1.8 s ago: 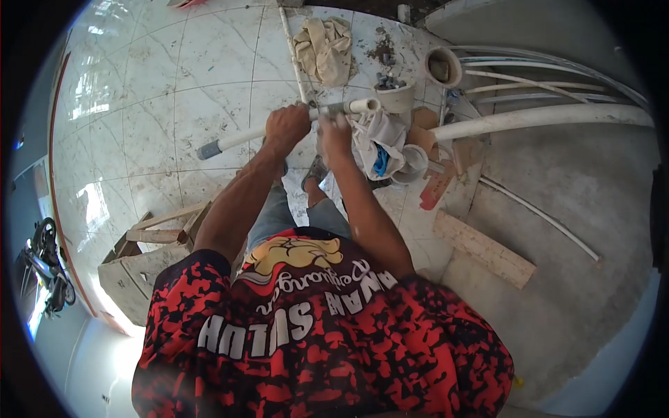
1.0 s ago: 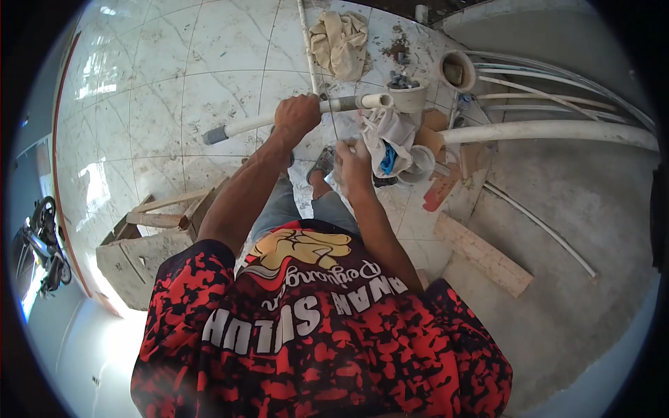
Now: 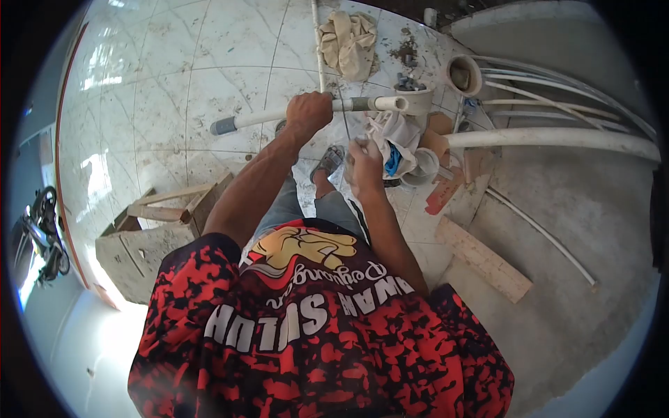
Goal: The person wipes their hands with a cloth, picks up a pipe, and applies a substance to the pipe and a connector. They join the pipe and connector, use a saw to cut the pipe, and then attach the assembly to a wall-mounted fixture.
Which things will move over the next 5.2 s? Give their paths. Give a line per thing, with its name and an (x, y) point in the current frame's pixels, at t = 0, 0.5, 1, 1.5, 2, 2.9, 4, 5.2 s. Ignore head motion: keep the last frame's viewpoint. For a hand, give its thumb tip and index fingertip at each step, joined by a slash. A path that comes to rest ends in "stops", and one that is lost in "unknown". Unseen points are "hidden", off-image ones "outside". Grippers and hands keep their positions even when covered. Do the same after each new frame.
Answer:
hacksaw blade: (345, 117) (341, 97) (342, 120) (344, 95) (343, 123) (343, 103) (344, 114) (349, 107)
right hand: (352, 133)/(354, 138) (349, 118)/(349, 121) (350, 144)/(349, 147) (348, 116)/(347, 120) (352, 141)/(352, 146) (349, 118)/(349, 121) (350, 129)/(352, 131) (355, 122)/(354, 126)

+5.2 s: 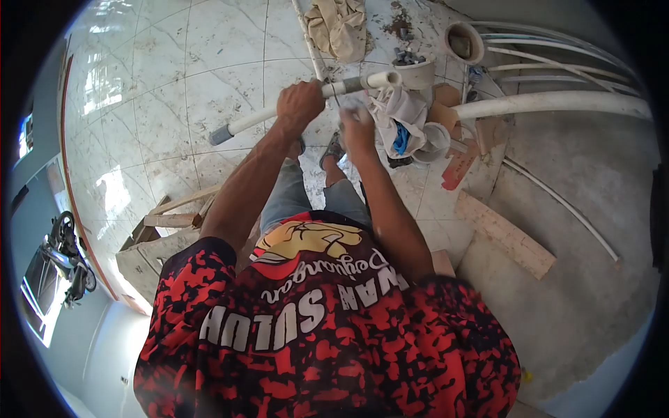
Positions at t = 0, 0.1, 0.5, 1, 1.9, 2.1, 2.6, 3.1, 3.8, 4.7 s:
short white PVC pipe with gray elbow: (260, 116) (257, 112) (256, 112) (256, 113) (259, 110) (263, 115) (262, 112) (272, 117) (275, 120) (259, 117)
hacksaw blade: (333, 92) (331, 97) (332, 98) (332, 107) (334, 105) (331, 77) (337, 104) (343, 96) (344, 103) (332, 109)
long white PVC pipe assembly with tee fitting: (361, 83) (354, 78) (345, 75) (347, 76) (345, 76) (350, 80) (349, 78) (365, 85) (371, 86) (347, 76)
right hand: (342, 107)/(342, 111) (342, 114)/(344, 119) (341, 119)/(342, 126) (339, 131)/(341, 136) (342, 130)/(345, 133) (339, 102)/(339, 107) (347, 130)/(348, 134) (351, 111)/(353, 115) (353, 121)/(357, 124) (341, 137)/(343, 141)

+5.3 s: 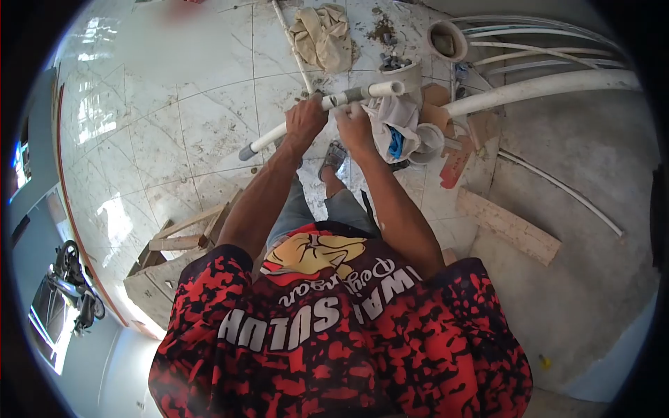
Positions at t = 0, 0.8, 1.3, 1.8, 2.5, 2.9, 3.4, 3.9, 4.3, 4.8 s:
short white PVC pipe with gray elbow: (275, 134) (278, 92) (218, 99) outside hidden hidden hidden hidden outside outside
hacksaw blade: (334, 102) (398, 171) (433, 180) (438, 100) outside hidden hidden hidden hidden outside
left hand: (325, 108)/(320, 102) (290, 94)/(281, 91) (234, 99)/(224, 102) outside unknown
right hand: (339, 111)/(343, 115) (396, 177)/(397, 179) (425, 189)/(425, 190) (429, 130)/(431, 134) outside unknown

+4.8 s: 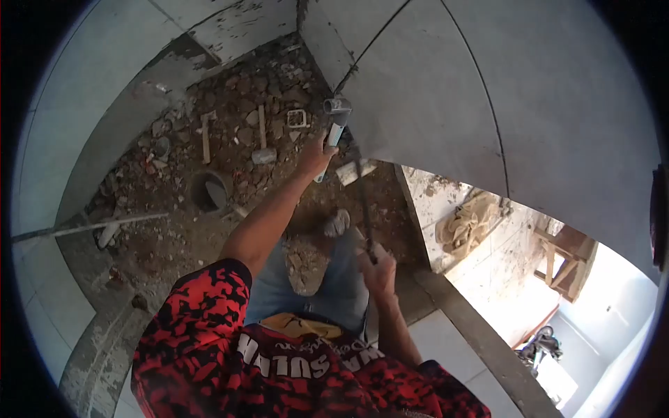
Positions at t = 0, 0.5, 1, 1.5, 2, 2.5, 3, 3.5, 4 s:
short white PVC pipe with gray elbow: (333, 136) (354, 107) (361, 100) (274, 99) (244, 91) (214, 87) (201, 70) (213, 57) (213, 52)
hacksaw blade: (365, 207) (300, 183) (339, 206) (368, 145) (440, 182) (489, 199) hidden hidden hidden
left hand: (338, 150)/(326, 133) (355, 119)/(345, 103) (359, 115)/(350, 102) (280, 104)/(268, 97) (250, 91)/(237, 84) (212, 82)/(200, 85) (199, 61)/(187, 63) (213, 49)/(198, 50) (215, 42)/(199, 43)
right hand: (361, 251)/(361, 251) (342, 202)/(343, 197) (333, 209)/(333, 202) (348, 186)/(348, 180) (414, 185)/(422, 177) (482, 197)/(493, 191) (488, 196)/(488, 187) (494, 197)/(506, 192) (485, 193)/(499, 190)

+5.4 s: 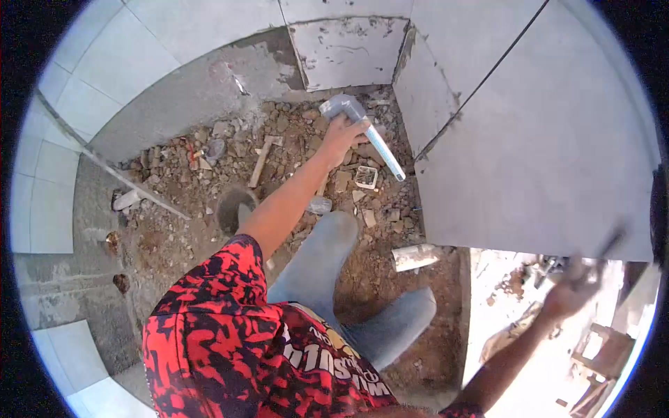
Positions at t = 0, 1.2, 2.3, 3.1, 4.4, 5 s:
hacksaw blade: (606, 248) hidden outside hidden hidden hidden

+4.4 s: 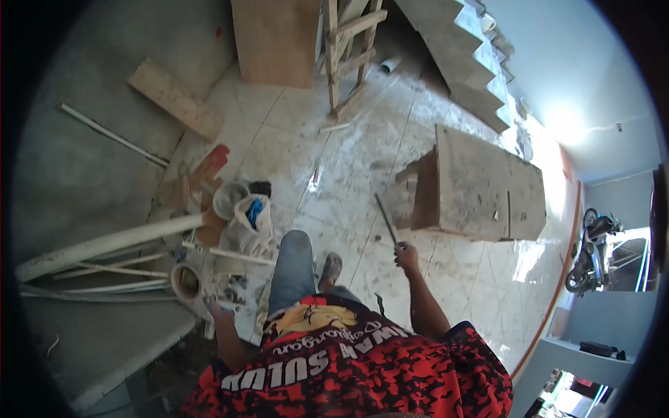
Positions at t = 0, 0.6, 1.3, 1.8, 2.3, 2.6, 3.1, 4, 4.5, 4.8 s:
short white PVC pipe with gray elbow: (206, 307) (251, 301) (308, 289) (328, 302) (289, 309) (294, 271) (288, 279) (289, 304) (287, 300) (288, 297)
hacksaw blade: (388, 222) (386, 180) (348, 114) (263, 172) (245, 207) (246, 228) (275, 258) hidden hidden hidden
long white PVC pipe assembly with tee fitting: (240, 256) (240, 256) (240, 256) (240, 256) (240, 256) (240, 256) (240, 256) (278, 260) (284, 260) (281, 276)
left hand: (210, 292)/(216, 290) (235, 202)/(243, 198) (291, 296)/(298, 292) (321, 321)/(319, 313) (284, 314)/(285, 315) (290, 273)/(292, 277) (285, 275)/(285, 279) (285, 304)/(284, 307) (283, 298)/(283, 301) (283, 298)/(283, 302)
right hand: (396, 246)/(395, 246) (399, 200)/(400, 199) (363, 115)/(362, 117) (280, 156)/(278, 158) (251, 191)/(250, 191) (247, 212)/(244, 212) (258, 237)/(256, 242) (251, 243)/(248, 249) (257, 248)/(257, 249) (271, 276)/(271, 277)

